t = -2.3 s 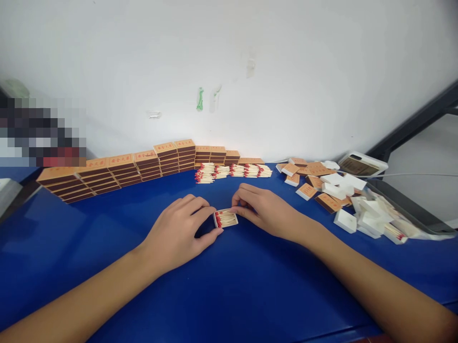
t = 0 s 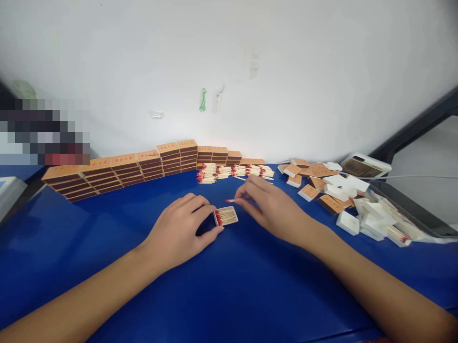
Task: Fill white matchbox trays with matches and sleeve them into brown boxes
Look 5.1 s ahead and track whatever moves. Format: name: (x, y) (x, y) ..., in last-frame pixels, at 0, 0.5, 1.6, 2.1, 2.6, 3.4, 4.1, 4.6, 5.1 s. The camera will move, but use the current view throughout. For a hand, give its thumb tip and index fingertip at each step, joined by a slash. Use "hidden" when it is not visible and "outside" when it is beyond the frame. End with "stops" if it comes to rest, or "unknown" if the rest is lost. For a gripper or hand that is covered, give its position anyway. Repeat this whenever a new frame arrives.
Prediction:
pinch of red-tipped matches: (233, 201) (225, 213) hidden hidden hidden hidden hidden hidden hidden
pinch of red-tipped matches: hidden hidden hidden (266, 180) (264, 180) (229, 210) (226, 215) hidden hidden
right hand: (239, 199)/(238, 201) (229, 211)/(228, 213) (234, 210)/(234, 212) (266, 182)/(273, 185) (263, 178)/(270, 187) (241, 203)/(243, 209) (232, 213)/(231, 216) (269, 175)/(270, 178) (272, 178)/(272, 181)

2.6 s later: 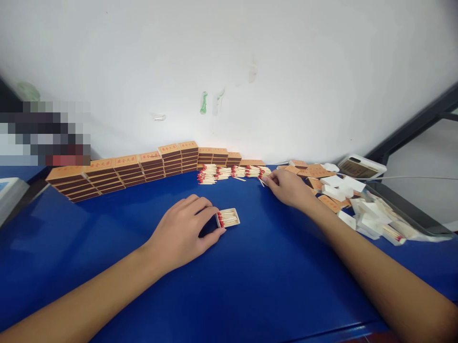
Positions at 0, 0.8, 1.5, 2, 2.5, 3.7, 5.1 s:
pinch of red-tipped matches: (264, 181) (230, 210) (228, 215) hidden hidden hidden hidden
pinch of red-tipped matches: hidden hidden hidden (266, 175) (267, 178) (228, 214) hidden
right hand: (263, 179)/(270, 188) (242, 203)/(244, 209) (233, 213)/(232, 216) (268, 176)/(269, 179) (272, 179)/(271, 182) (238, 213)/(238, 218) (248, 185)/(250, 188)

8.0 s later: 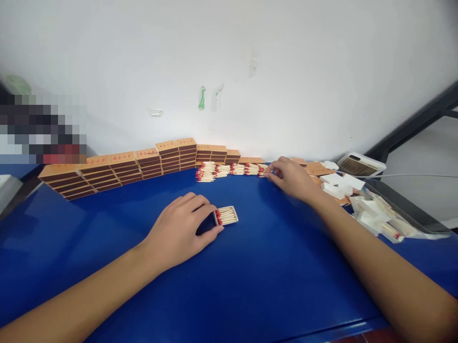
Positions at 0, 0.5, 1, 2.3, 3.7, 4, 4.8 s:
white matchbox tray with matches: (226, 216) (226, 217) (226, 217) (225, 216) (227, 218) (227, 217) (213, 192)
brown matchbox sleeve: (233, 152) (233, 152) (233, 152) (233, 152) (233, 152) (233, 152) (237, 181)
pinch of red-tipped matches: (265, 173) (264, 175) (265, 175) (249, 186) hidden hidden hidden
left hand: (221, 225)/(217, 213) (221, 226)/(217, 213) (221, 226)/(217, 213) (220, 225)/(217, 213) (221, 227)/(218, 215) (221, 227)/(220, 215) (208, 202)/(206, 190)
right hand: (269, 174)/(268, 177) (268, 176)/(266, 179) (268, 177)/(268, 180) (255, 184)/(256, 189) (244, 179)/(250, 186) (237, 150)/(246, 159) (243, 180)/(248, 185)

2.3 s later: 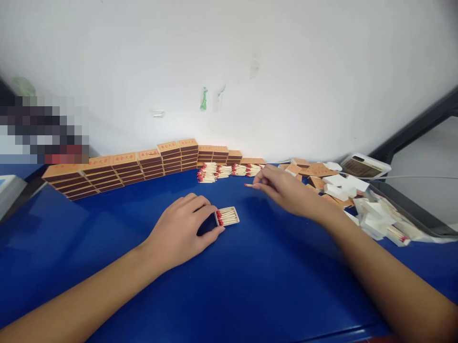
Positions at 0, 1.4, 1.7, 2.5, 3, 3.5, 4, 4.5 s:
white matchbox tray with matches: (227, 216) (228, 218) (228, 218) (215, 193) (215, 190) (215, 191) (215, 192) (207, 187)
brown matchbox sleeve: (235, 153) (235, 153) (235, 153) (238, 181) (235, 184) (233, 184) (228, 186) (220, 187)
left hand: (222, 226)/(218, 213) (222, 228)/(219, 215) (222, 228)/(221, 216) (209, 202)/(207, 191) (209, 201)/(205, 188) (211, 201)/(206, 186) (213, 203)/(209, 187) (212, 194)/(207, 183)
right hand: (257, 184)/(258, 189) (246, 179)/(252, 187) (239, 150)/(247, 159) (245, 180)/(249, 185) (241, 181)/(247, 190) (239, 182)/(245, 190) (233, 184)/(219, 178) (227, 194)/(211, 180)

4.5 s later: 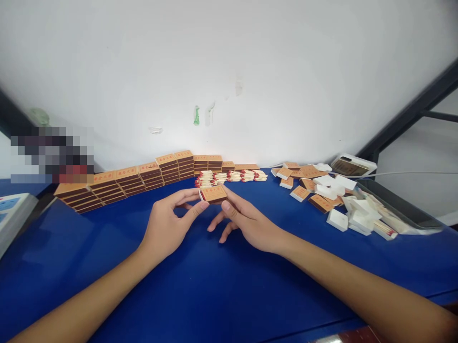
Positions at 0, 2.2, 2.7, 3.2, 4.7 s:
brown matchbox sleeve: (214, 194) (146, 163) stops
left hand: (208, 201)/(203, 191) (157, 165)/(146, 151) (169, 160)/(157, 149) (172, 158)/(157, 138) (196, 213)/(196, 212)

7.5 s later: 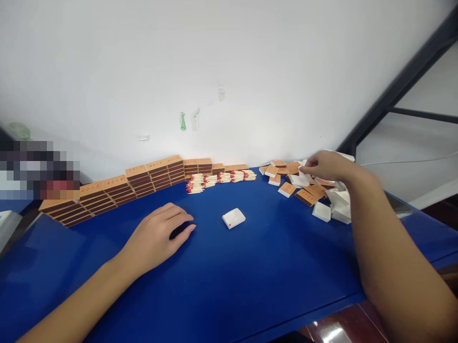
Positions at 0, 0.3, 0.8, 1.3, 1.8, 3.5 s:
empty white matchbox tray: (303, 169) (299, 178) stops
empty white matchbox tray: hidden (326, 176) (328, 181) (292, 162) (287, 170) (287, 170)
right hand: (301, 172)/(310, 175) (316, 165)/(326, 170) (317, 178)/(328, 179) (286, 167)/(293, 164) (287, 160)/(294, 164) (325, 168)/(336, 171)

